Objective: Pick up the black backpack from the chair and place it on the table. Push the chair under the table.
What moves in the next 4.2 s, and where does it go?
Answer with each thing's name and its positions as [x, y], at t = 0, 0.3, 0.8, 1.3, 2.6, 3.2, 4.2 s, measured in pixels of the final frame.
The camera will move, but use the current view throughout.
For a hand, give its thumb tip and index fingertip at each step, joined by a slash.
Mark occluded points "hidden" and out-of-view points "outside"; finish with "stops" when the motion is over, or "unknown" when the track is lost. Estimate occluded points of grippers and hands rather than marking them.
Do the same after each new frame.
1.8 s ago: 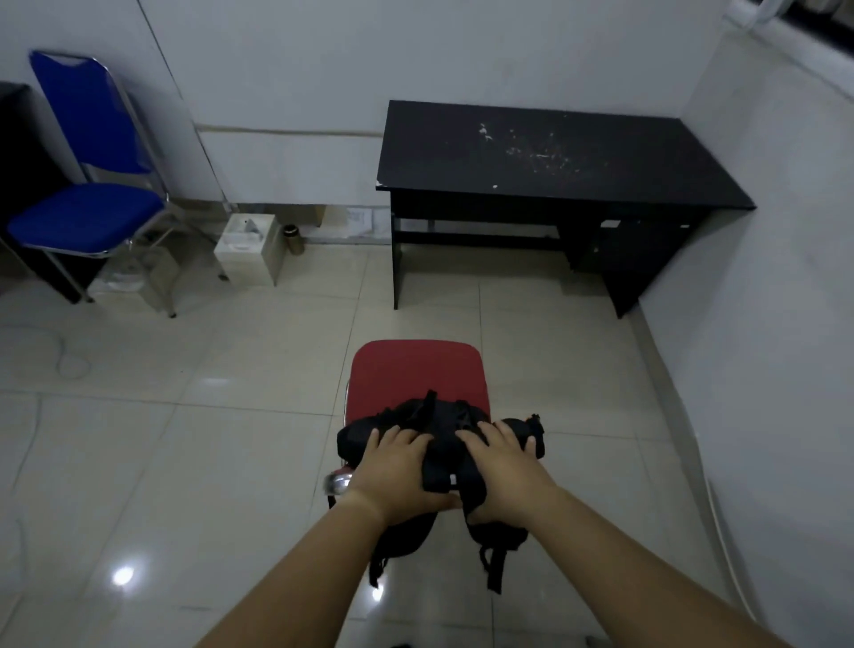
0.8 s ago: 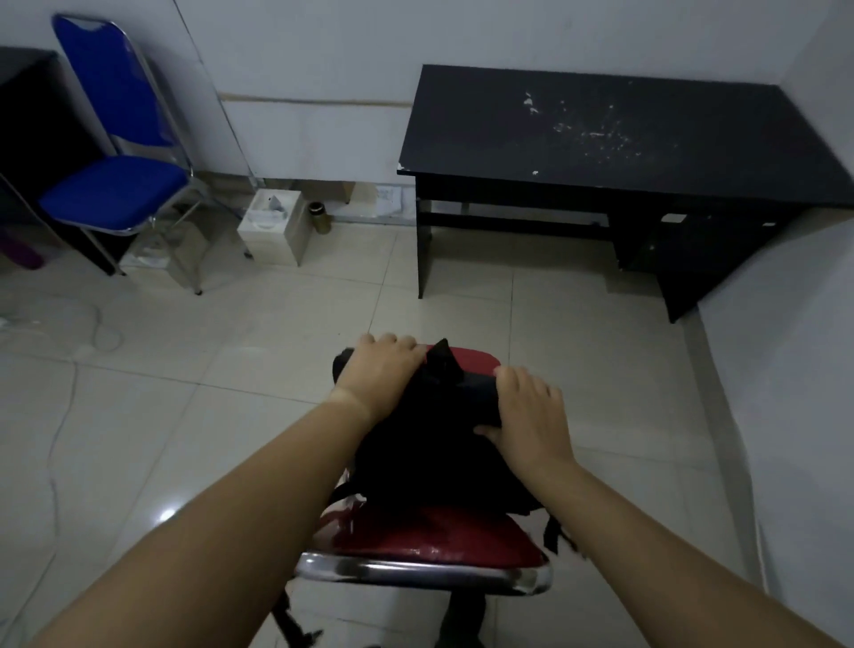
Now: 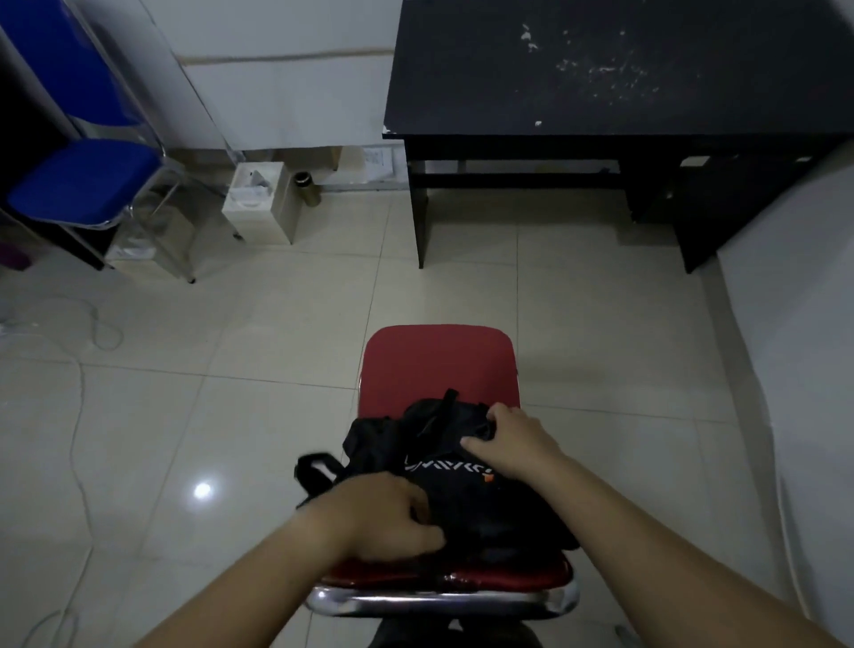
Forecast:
black backpack: [451, 488] [441, 481] [445, 489] [495, 455] outside outside outside
left hand: [451, 530]/[427, 529] [454, 424]/[442, 399] [431, 499]/[422, 476] [448, 412]/[447, 422] outside outside [844, 50]/[803, 22]
right hand: [459, 441]/[487, 422] [463, 487]/[499, 462] [479, 495]/[519, 462] [543, 416]/[535, 394] outside outside [839, 48]/[851, 22]

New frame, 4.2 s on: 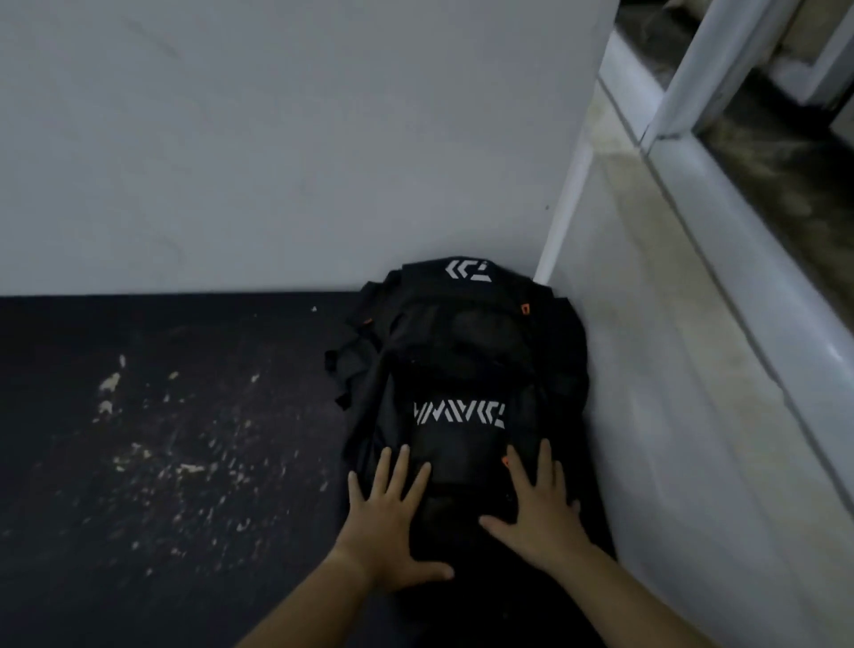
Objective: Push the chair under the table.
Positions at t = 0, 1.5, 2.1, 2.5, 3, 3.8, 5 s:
black backpack: [460, 421] [461, 375] [445, 371] stops
left hand: [455, 568]/[428, 459] [447, 501]/[437, 426] [284, 610]/[295, 521] outside unknown
right hand: [477, 517]/[512, 442] [481, 471]/[503, 417] [432, 597]/[467, 491] outside unknown

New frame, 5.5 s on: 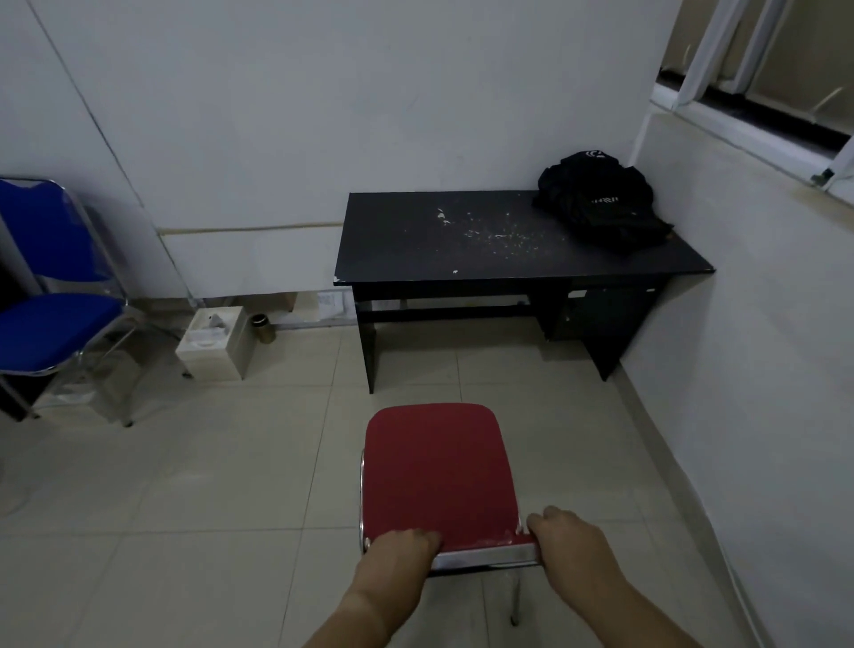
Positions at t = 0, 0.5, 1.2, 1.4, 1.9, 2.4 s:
red chair with chrome frame: [440, 488] [474, 377] [481, 293] [476, 284] [479, 277] [489, 278]
left hand: [404, 557]/[429, 550] [435, 416]/[455, 413] [451, 297]/[462, 295] [444, 280]/[454, 278] [440, 270]/[452, 267] [452, 266]/[461, 265]
right hand: [558, 543]/[538, 542] [557, 408]/[538, 406] [527, 299]/[523, 298] [516, 288]/[514, 283] [521, 269]/[513, 266] [527, 264]/[524, 259]

